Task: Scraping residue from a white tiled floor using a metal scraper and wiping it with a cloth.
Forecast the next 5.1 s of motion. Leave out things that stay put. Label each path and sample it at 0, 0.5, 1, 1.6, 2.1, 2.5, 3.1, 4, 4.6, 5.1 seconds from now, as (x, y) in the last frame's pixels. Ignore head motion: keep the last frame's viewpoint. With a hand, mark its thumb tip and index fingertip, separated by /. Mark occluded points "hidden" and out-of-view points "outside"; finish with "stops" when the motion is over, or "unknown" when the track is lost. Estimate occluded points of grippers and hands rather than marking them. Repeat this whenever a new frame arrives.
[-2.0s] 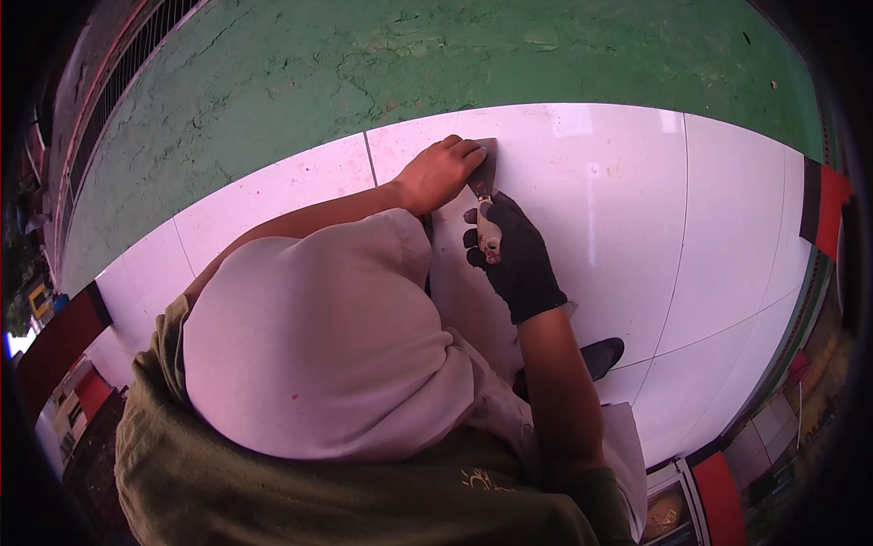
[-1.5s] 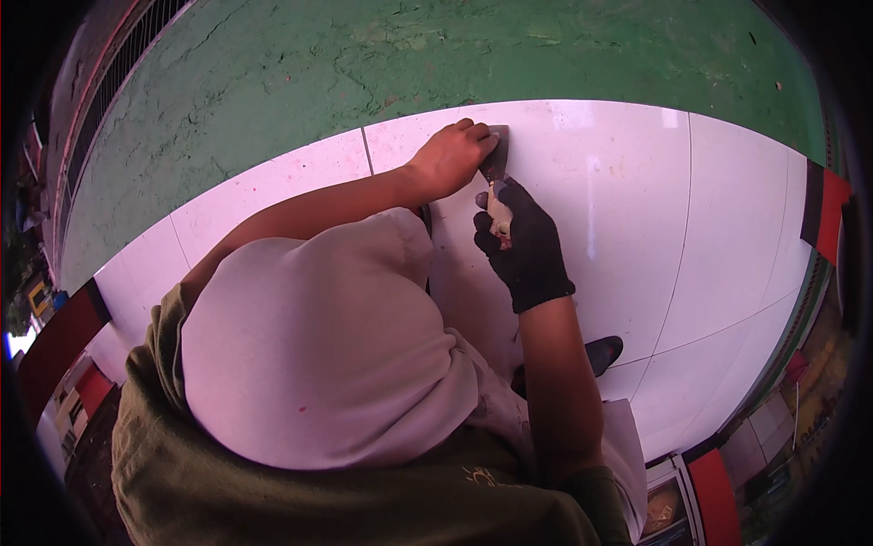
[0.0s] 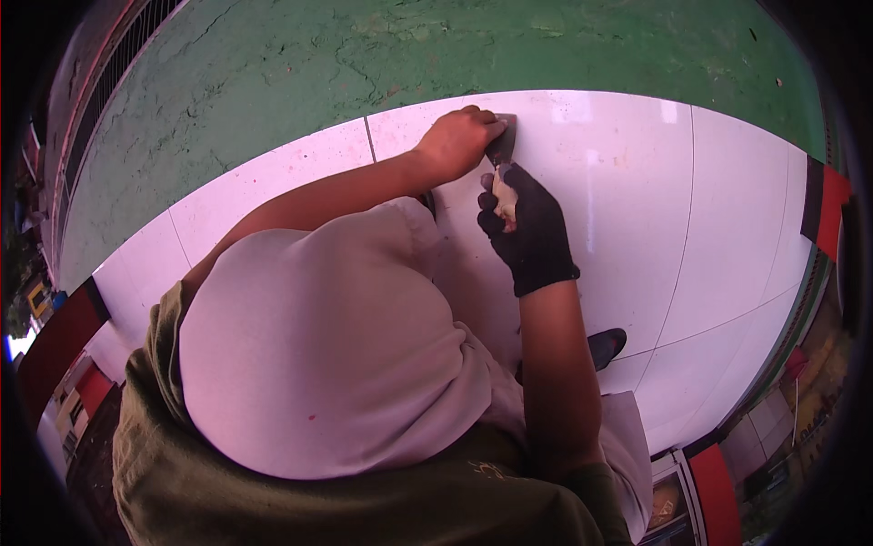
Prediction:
metal scraper with pale handle: (501, 169) (497, 158) (465, 183) (492, 158) (541, 166) (495, 185) (505, 196) (539, 244) (540, 240) (539, 235)
left hand: (479, 143)/(501, 124) (474, 141)/(495, 120) (455, 157)/(476, 133) (436, 95)/(448, 81) (452, 91)/(456, 75) (478, 108)/(472, 115) (468, 106)/(468, 116) (509, 228)/(526, 207) (514, 213)/(522, 200) (511, 210)/(527, 193)
right hand: (504, 170)/(493, 166) (494, 176)/(485, 166) (475, 190)/(466, 177) (508, 160)/(494, 157) (553, 172)/(534, 166) (517, 198)/(498, 193) (518, 209)/(501, 195) (534, 254)/(543, 222) (532, 212)/(528, 219) (522, 220)/(527, 213)

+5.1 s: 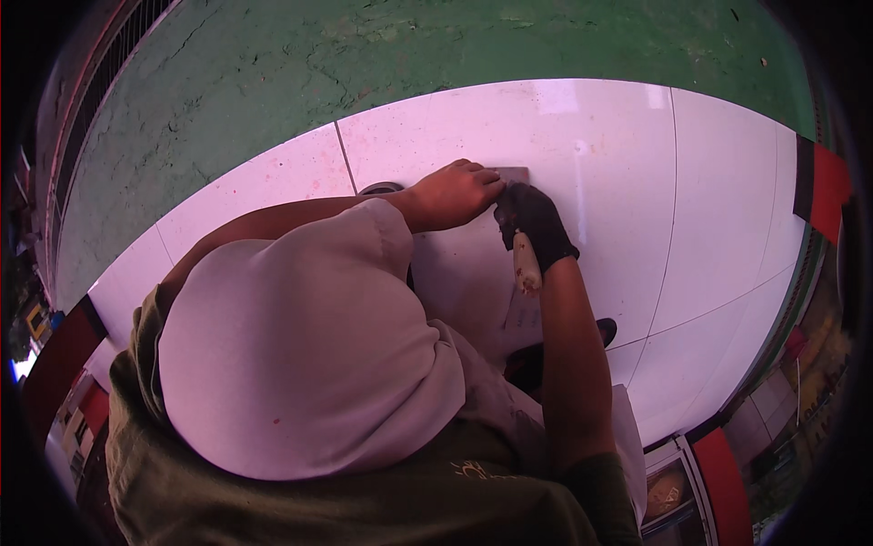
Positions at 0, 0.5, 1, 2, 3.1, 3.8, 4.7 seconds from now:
metal scraper with pale handle: (517, 227) (520, 226) (505, 229) (547, 199) (547, 200) (542, 182) (550, 153)
left hand: (487, 204)/(502, 185) (485, 207)/(504, 182) (474, 212)/(494, 181) (444, 237)/(468, 214) (444, 233)/(460, 219) (435, 228)/(451, 212) (436, 226)/(452, 211)
right hand: (500, 212)/(505, 205) (497, 215)/(502, 205) (487, 215)/(492, 199) (546, 164)/(535, 178) (551, 156)/(538, 171) (545, 139)/(535, 152) (544, 118)/(533, 132)

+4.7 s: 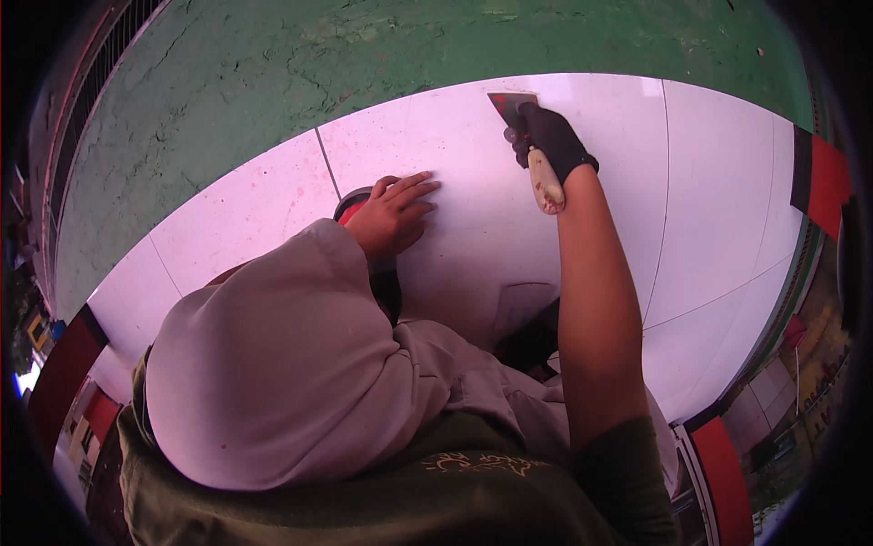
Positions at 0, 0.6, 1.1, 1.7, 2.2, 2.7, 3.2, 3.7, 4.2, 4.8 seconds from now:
metal scraper with pale handle: (529, 147) (534, 139) (527, 152) (518, 127) (513, 151) (557, 204) (554, 166) (555, 146) (562, 154) (567, 149)
right hand: (521, 113)/(511, 127) (521, 100)/(517, 117) (515, 110)/(513, 127) (502, 89)/(497, 107) (504, 106)/(495, 125) (546, 150)/(537, 171) (548, 119)/(539, 138) (544, 107)/(539, 125) (550, 105)/(545, 120) (556, 108)/(552, 124)

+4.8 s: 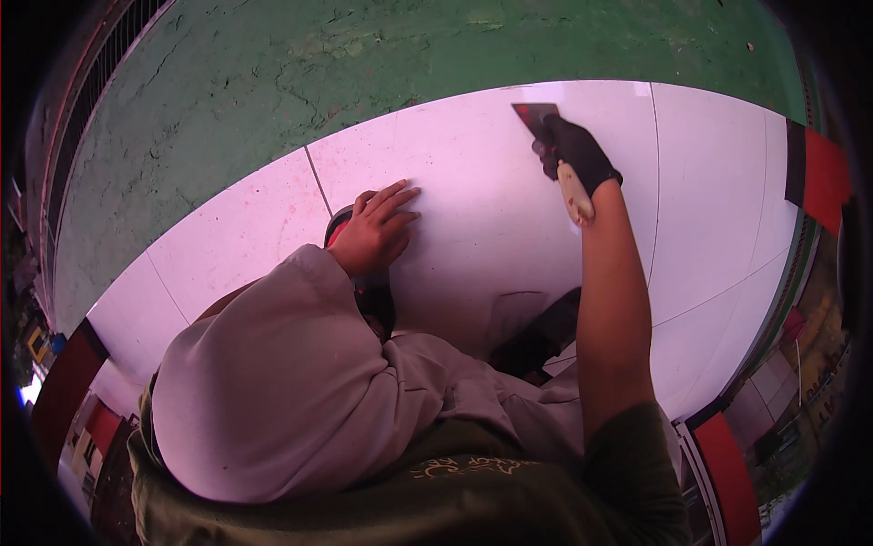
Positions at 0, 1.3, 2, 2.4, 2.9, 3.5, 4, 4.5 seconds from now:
metal scraper with pale handle: (558, 158) (575, 176) (579, 156) (574, 155) (567, 152) (573, 148) (568, 155) (560, 170)
right hand: (545, 117)/(542, 134) (565, 130)/(557, 149) (572, 120)/(566, 130) (565, 120)/(559, 131) (560, 116)/(549, 125) (568, 112)/(557, 119) (567, 111)/(554, 119) (556, 119)/(547, 133)

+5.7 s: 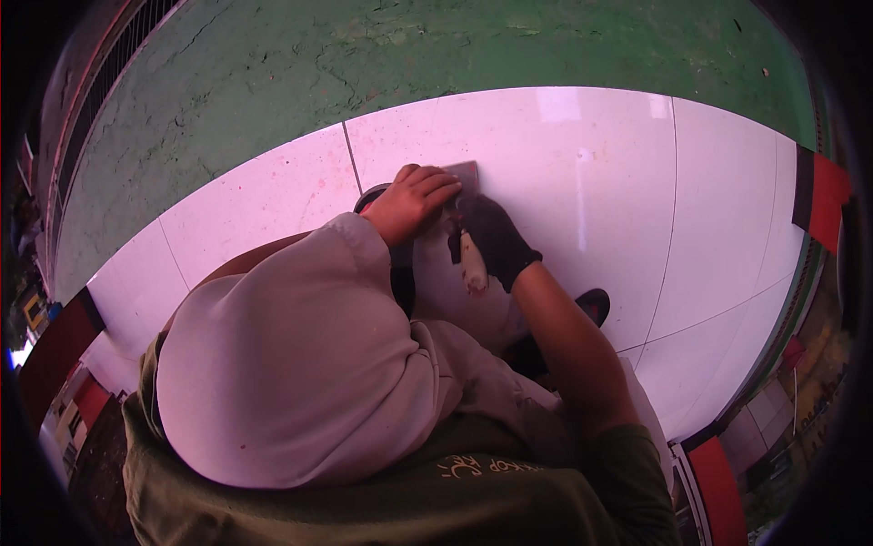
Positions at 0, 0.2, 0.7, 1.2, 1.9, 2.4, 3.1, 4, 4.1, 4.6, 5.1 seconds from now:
metal scraper with pale handle: (461, 225) (464, 224) (469, 226) (469, 209) (485, 226) (507, 195) (512, 179) (451, 194) (451, 211) (437, 224) (437, 187)
left hand: (432, 209)/(459, 186) (437, 210)/(462, 185) (440, 199)/(462, 176) (442, 185)/(463, 164) (459, 193)/(481, 176) (479, 166)/(498, 150) (486, 148)/(498, 139) (422, 177)/(442, 153) (419, 190)/(440, 163) (414, 195)/(434, 169) (416, 172)/(433, 144)
right hand: (457, 207)/(453, 209) (453, 210)/(450, 211) (455, 194)/(450, 208) (452, 178)/(451, 195) (468, 198)/(473, 205) (493, 166)/(489, 182) (500, 145)/(492, 164) (436, 189)/(435, 181) (434, 191)/(433, 184) (427, 211)/(429, 211) (422, 177)/(424, 191)

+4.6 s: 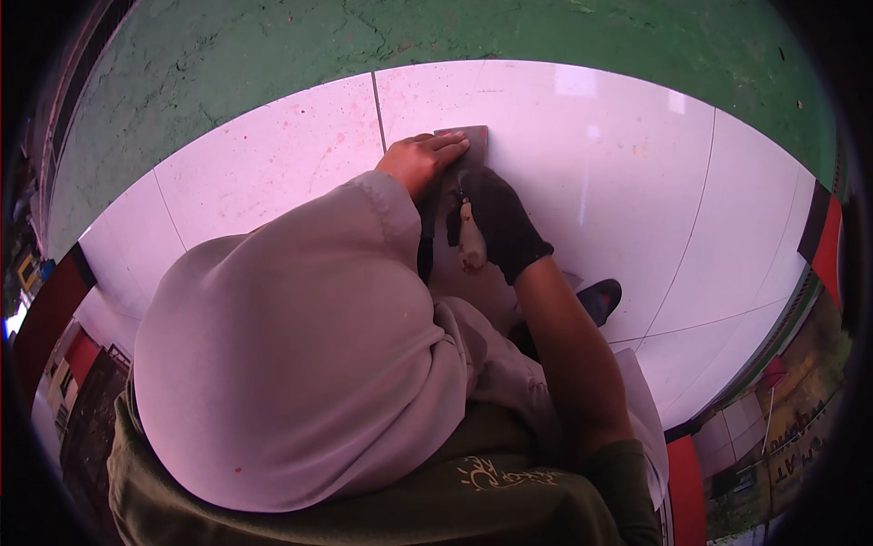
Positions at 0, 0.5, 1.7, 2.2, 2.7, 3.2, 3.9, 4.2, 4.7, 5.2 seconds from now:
metal scraper with pale handle: (465, 195) (469, 156) (449, 141) (443, 173) (441, 138) (441, 152) (428, 138) (414, 145) (419, 167) (422, 138)
left hand: (442, 161)/(468, 137) (446, 137)/(470, 109) (435, 121)/(455, 96) (423, 140)/(444, 116) (422, 115)/(444, 91) (424, 118)/(445, 93) (409, 116)/(429, 88) (396, 128)/(415, 99) (399, 139)/(418, 109) (403, 119)/(424, 92)
right hand: (457, 180)/(458, 180) (456, 144)/(455, 159) (445, 147)/(445, 146) (425, 160)/(433, 163) (427, 146)/(430, 142) (429, 139)/(429, 132) (418, 131)/(422, 129) (401, 141)/(403, 141) (406, 150)/(406, 144) (409, 148)/(415, 142)

